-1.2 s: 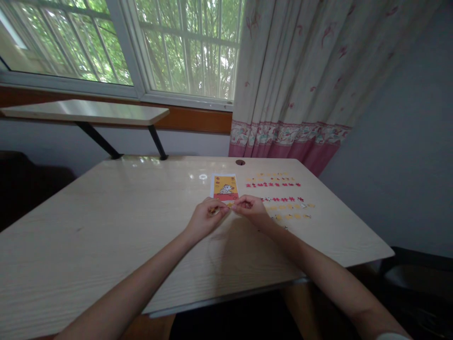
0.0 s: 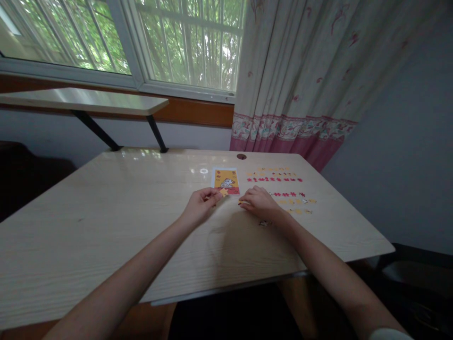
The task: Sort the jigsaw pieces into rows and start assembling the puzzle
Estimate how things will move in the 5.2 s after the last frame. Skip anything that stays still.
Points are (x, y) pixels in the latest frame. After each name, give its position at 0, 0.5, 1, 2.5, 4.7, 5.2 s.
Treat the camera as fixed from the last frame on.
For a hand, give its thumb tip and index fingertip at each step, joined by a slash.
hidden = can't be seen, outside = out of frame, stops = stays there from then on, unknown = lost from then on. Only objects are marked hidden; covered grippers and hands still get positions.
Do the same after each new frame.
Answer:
yellow jigsaw piece: (224, 192) (227, 197) (227, 199) (220, 192) (222, 196) (224, 203)
right hand: (241, 206)/(240, 202) (238, 204)/(238, 202) (233, 199)/(234, 196) (222, 197)/(221, 189) (226, 200)/(225, 194) (223, 204)/(223, 202)

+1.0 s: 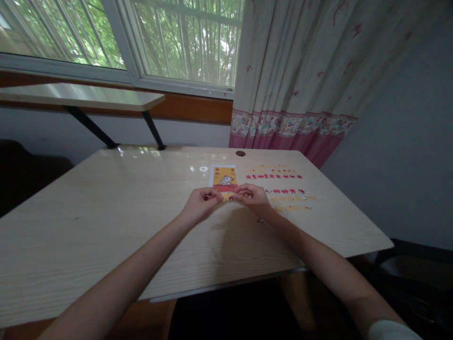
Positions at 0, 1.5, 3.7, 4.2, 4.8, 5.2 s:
yellow jigsaw piece: (225, 195) (218, 189) (220, 193) (222, 200) (246, 164) (247, 165)
left hand: (224, 198)/(220, 201) (219, 192)/(217, 194) (219, 194)/(217, 198) (219, 200)/(219, 201) (202, 193)/(203, 194) (203, 193)/(203, 195)
right hand: (231, 196)/(233, 193) (221, 194)/(220, 186) (224, 197)/(223, 191) (222, 202)/(222, 199) (247, 164)/(246, 163) (253, 164)/(252, 164)

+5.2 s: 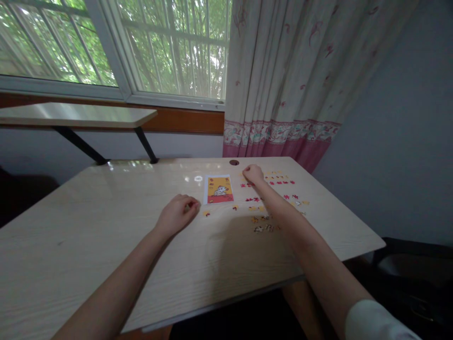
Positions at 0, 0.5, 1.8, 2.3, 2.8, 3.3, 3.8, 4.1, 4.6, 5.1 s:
yellow jigsaw piece with red mark: (234, 208) (234, 208) (234, 208) (234, 208) (234, 208) (235, 208) (235, 208) (237, 208) (225, 202) (223, 206)
yellow jigsaw piece: hidden hidden (243, 177) (241, 178) (234, 185) (222, 206) (216, 201) (213, 200) (215, 203) (216, 204)
left hand: (198, 205)/(198, 207) (198, 205)/(198, 206) (199, 206)/(199, 208) (199, 206)/(199, 209) (206, 208)/(208, 209) (221, 211)/(218, 210) (213, 204)/(211, 207) (211, 202)/(209, 206) (212, 205)/(210, 209) (212, 208)/(211, 211)
right hand: (247, 172)/(246, 172) (284, 170)/(286, 167) (246, 179)/(245, 178) (245, 182)/(243, 180) (235, 185)/(233, 184) (221, 211)/(225, 207) (235, 208)/(235, 204) (238, 210)/(238, 207) (227, 202)/(225, 197) (224, 205)/(227, 200)

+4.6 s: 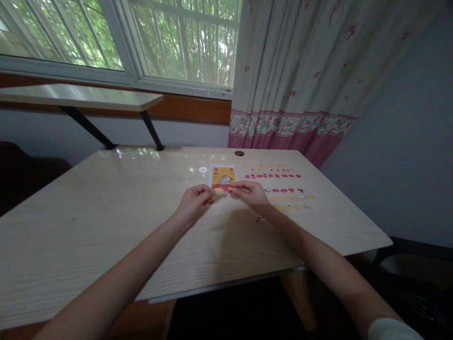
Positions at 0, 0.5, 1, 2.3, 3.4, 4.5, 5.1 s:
yellow jigsaw piece with red mark: (229, 191) (227, 194) (227, 195) (230, 198) (233, 200) stops
yellow jigsaw piece: (219, 191) (220, 193) (220, 193) (225, 197) (228, 200) stops
left hand: (215, 193)/(213, 196) (216, 195)/(214, 198) (215, 197)/(214, 198) (223, 198)/(219, 201) (202, 199)/(206, 199) (202, 200)/(205, 199) (199, 196)/(199, 199)
right hand: (231, 191)/(229, 187) (228, 193)/(231, 189) (228, 194)/(231, 191) (228, 196)/(230, 193) (235, 197)/(232, 197) (234, 200)/(232, 200) (262, 172)/(260, 172)

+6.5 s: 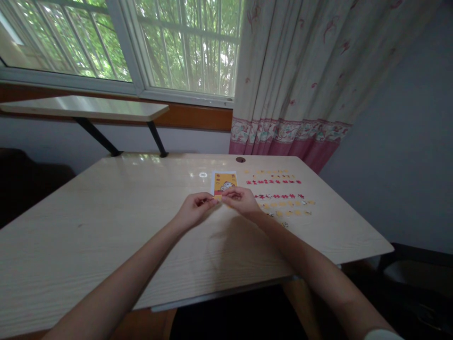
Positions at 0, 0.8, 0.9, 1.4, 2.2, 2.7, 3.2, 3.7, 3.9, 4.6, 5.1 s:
yellow jigsaw piece: (218, 197) (235, 188) (234, 188) (217, 204) stops
left hand: (218, 202)/(217, 204) (198, 194)/(198, 193) (198, 195)/(197, 194) (207, 205)/(205, 202) (211, 205)/(208, 202) (212, 205)/(208, 199) (212, 205)/(206, 196) (212, 204)/(205, 194) (213, 204)/(205, 194) (213, 203)/(205, 194) (201, 199)/(201, 197)
right hand: (221, 199)/(221, 196) (238, 192)/(236, 188) (237, 192)/(236, 189) (220, 206)/(221, 203) (219, 208)/(219, 205) (236, 199)/(234, 200) (235, 205)/(234, 204) stops

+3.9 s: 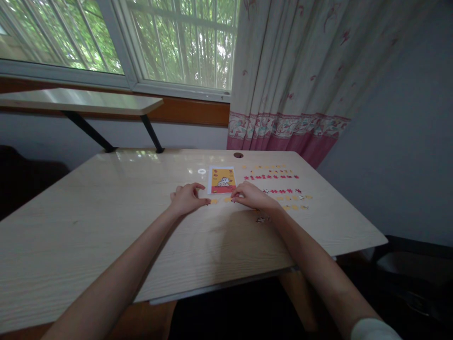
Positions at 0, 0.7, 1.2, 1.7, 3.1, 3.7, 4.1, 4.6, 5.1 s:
yellow jigsaw piece: hidden hidden hidden hidden (269, 165) (251, 169) (225, 195) (222, 196) (228, 190)
left hand: (210, 200)/(203, 190) (210, 198)/(203, 190) (198, 194)/(198, 193) (197, 194)/(197, 195) (197, 193)/(198, 194) (208, 196)/(210, 196) (222, 199)/(222, 199) (219, 197)/(218, 200) (212, 189)/(212, 191)
right hand: (234, 199)/(232, 199) (233, 200)/(232, 201) (233, 202)/(232, 199) (264, 170)/(262, 171) (275, 169)/(268, 167) (253, 169)/(251, 168) (227, 195)/(225, 190) (227, 200)/(224, 193) (232, 195)/(229, 190)

